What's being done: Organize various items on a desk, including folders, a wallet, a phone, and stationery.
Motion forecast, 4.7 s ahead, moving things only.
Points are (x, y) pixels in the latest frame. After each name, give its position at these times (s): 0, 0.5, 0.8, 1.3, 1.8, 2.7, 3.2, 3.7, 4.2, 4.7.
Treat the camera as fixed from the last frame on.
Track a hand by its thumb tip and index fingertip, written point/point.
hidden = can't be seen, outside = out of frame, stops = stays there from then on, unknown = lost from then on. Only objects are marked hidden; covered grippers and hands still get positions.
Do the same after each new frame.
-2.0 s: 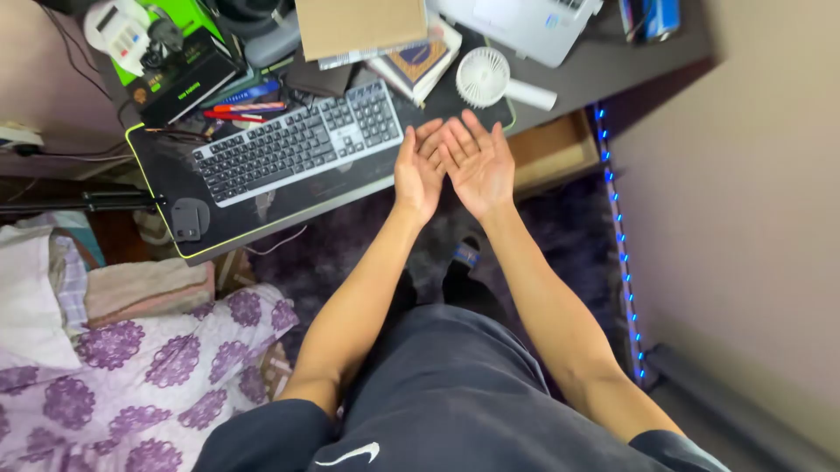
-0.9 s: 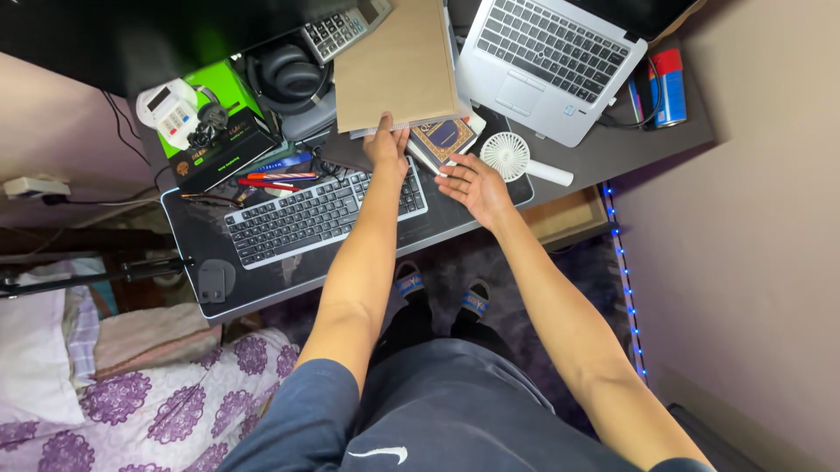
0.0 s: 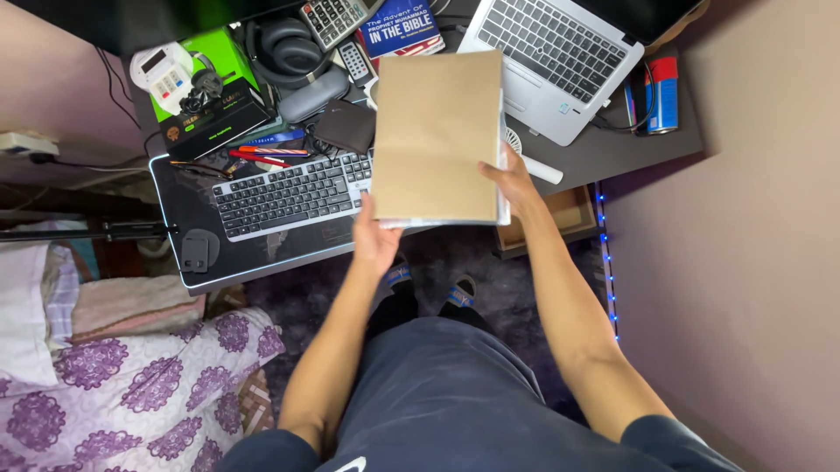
plain brown envelope: (437, 136) (478, 169) (495, 193) (479, 167) (435, 137) (498, 181) (423, 137) (469, 157) (491, 164) (491, 162)
brown envelope with white label and printed logo: hidden hidden hidden (501, 239) (531, 187) (497, 165) (476, 151) hidden hidden hidden
clear plastic document folder: hidden hidden hidden hidden (562, 85) (522, 77) (543, 165) (556, 157) hidden hidden
left hand: (365, 194)/(388, 185) (425, 162)/(409, 141) (441, 169)/(434, 158) (427, 157)/(429, 154) (377, 135)/(382, 128) (451, 163)/(443, 150) (368, 132)/(358, 122) (420, 149)/(410, 139) (438, 153)/(429, 146) (439, 153)/(426, 135)
right hand: (476, 166)/(485, 137) (506, 221)/(519, 179) (527, 200)/(545, 170) (537, 192)/(544, 169) (572, 184)/(570, 165) (541, 187)/(549, 161) (578, 180)/(575, 158) (559, 180)/(555, 159) (539, 187)/(543, 164) (575, 176)/(544, 153)

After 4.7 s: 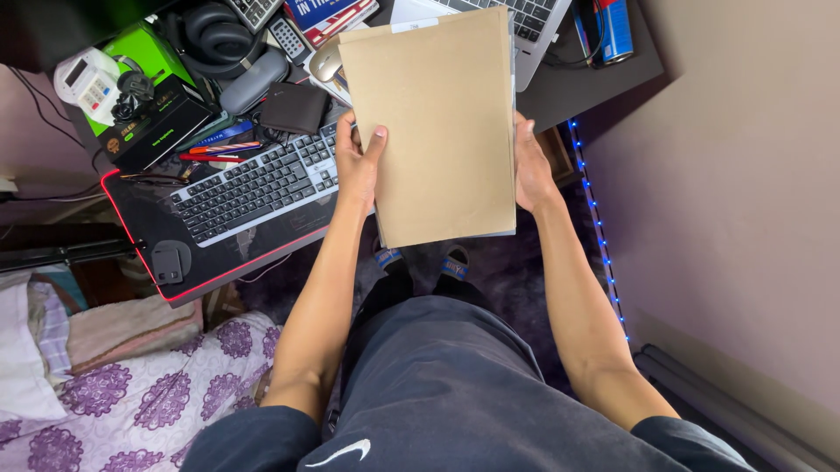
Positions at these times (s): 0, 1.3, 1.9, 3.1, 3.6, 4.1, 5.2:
plain brown envelope: (434, 126) (480, 152) (468, 149) (496, 212) (513, 240) (512, 205) (505, 200)
brown envelope with white label and printed logo: hidden (355, 95) (345, 65) (377, 110) stops
left hand: (384, 127)/(367, 111) (333, 98)/(314, 84) (349, 97)/(334, 89) (464, 225)/(460, 206) (492, 244)/(484, 235) (493, 222)/(488, 218) (481, 224)/(480, 223)
right hand: (529, 120)/(495, 103) (531, 148)/(520, 138) (520, 143)/(508, 139) (519, 275)/(519, 264) (539, 284)/(544, 274) (538, 242)/(541, 234) (531, 206)/(536, 199)

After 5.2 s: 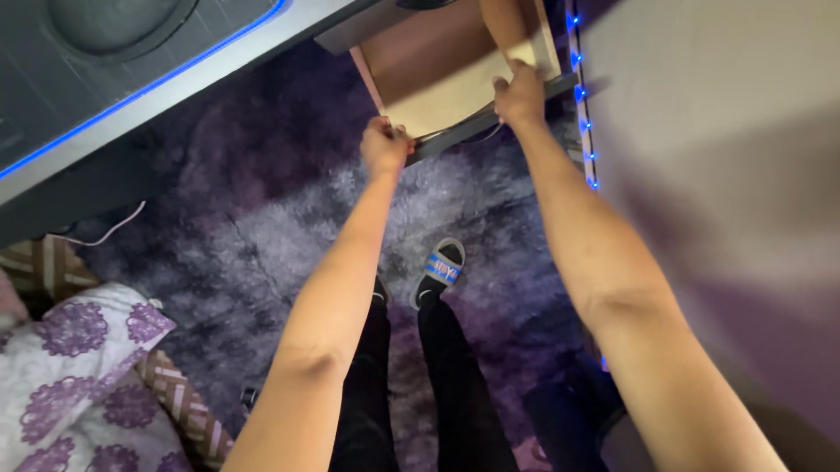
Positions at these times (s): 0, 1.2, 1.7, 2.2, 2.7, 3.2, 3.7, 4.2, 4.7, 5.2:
plain brown envelope: (444, 68) (444, 73) (443, 71) (406, 76) stops
left hand: (399, 126)/(398, 123) (413, 142)/(408, 122) (447, 122)/(435, 129) (436, 120)/(441, 104) outside unknown
right hand: (495, 78)/(507, 59) (494, 91)/(502, 61) (477, 90)/(485, 53) (461, 94)/(454, 76) outside/(37, 448) unknown

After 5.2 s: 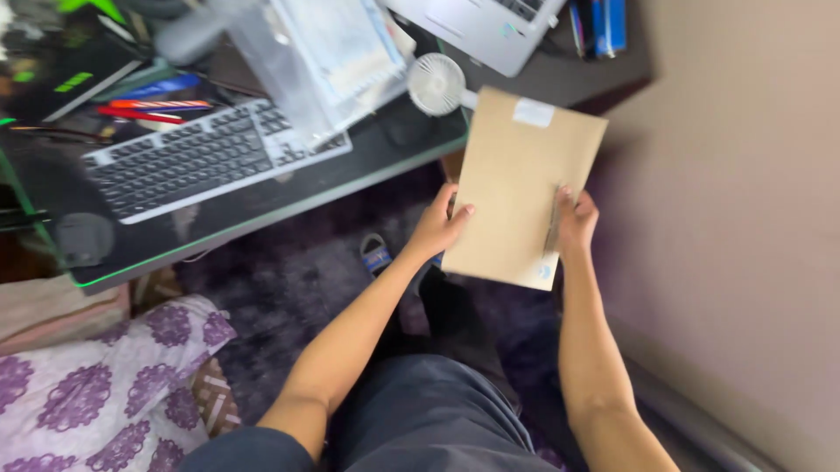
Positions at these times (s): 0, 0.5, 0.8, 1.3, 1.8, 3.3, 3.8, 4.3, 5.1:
brown envelope with white label and printed logo: (522, 189) (506, 232) (524, 194) (500, 222) (496, 207) (484, 180) stops
left hand: (473, 208)/(466, 191) (478, 214)/(474, 204) (533, 234)/(529, 199) (451, 226)/(450, 224) (449, 218)/(446, 215) (453, 196)/(455, 194) (455, 203)/(460, 204) (484, 206)/(482, 204) (487, 200)/(481, 203)
right hand: (566, 186)/(561, 191) (517, 235)/(540, 209) (524, 217)/(528, 196) (532, 210)/(534, 197) (524, 219)/(523, 210) (524, 188)/(530, 177) (522, 192)/(525, 180) (505, 194)/(514, 176) (492, 192)/(499, 183)

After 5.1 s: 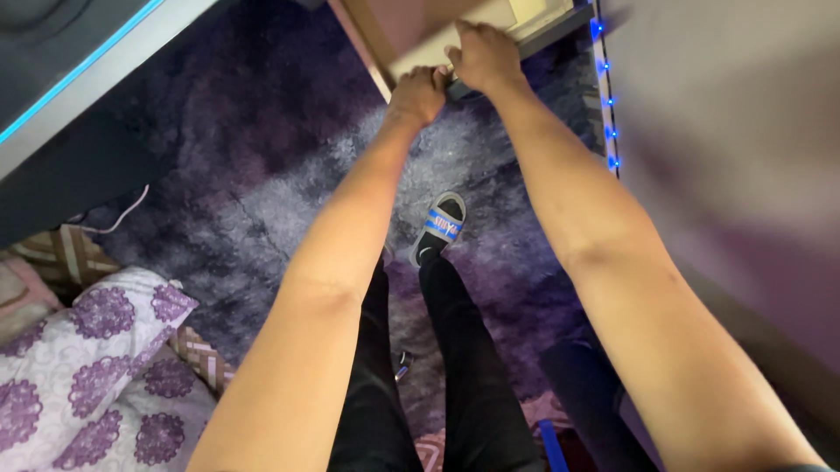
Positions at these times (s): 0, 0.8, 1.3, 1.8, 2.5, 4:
brown envelope with white label and printed logo: (427, 26) outside stops
left hand: (443, 68)/(437, 72) outside outside outside unknown
right hand: (447, 49)/(459, 25) outside outside outside unknown

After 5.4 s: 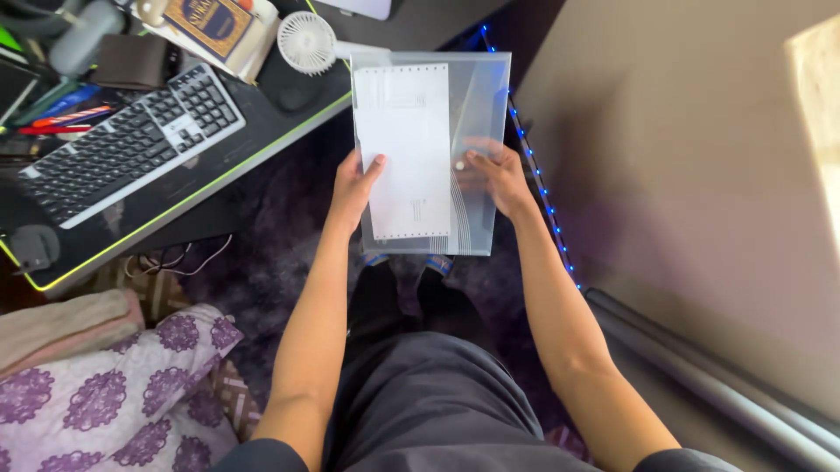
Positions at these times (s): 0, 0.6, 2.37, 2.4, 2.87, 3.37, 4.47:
clear plastic document folder: (429, 153) (441, 126) (415, 134) (416, 135) (418, 134) (420, 133) (429, 127)
left hand: (385, 156)/(386, 147) (399, 115)/(394, 103) (393, 148)/(390, 144) (394, 148)/(390, 144) (394, 146)/(389, 146) (417, 144)/(413, 146) (428, 147)/(422, 159)
right hand: (469, 154)/(465, 143) (479, 128)/(471, 129) (453, 127)/(455, 122) (453, 127)/(455, 123) unknown

